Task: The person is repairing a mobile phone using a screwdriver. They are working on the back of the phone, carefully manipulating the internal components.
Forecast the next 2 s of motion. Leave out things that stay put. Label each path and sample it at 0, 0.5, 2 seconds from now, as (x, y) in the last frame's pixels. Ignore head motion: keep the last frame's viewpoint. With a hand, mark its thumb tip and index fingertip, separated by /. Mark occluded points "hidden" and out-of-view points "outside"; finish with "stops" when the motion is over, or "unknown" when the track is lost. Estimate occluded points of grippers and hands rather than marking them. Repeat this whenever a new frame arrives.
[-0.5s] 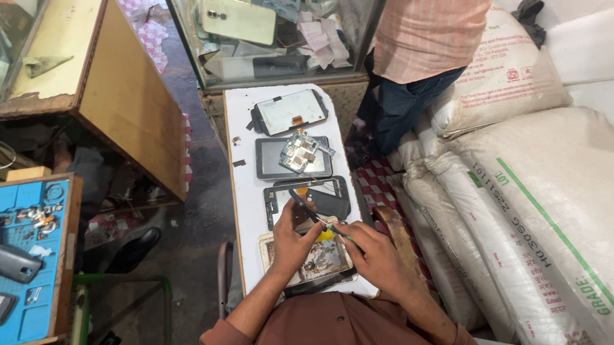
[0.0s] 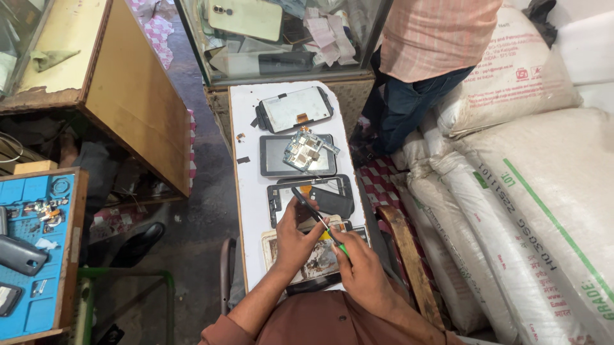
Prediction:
green-handled screwdriver: (337, 242) (337, 241) (344, 229)
right hand: (337, 251)/(333, 230) (333, 248)/(332, 227) (352, 240)/(348, 229)

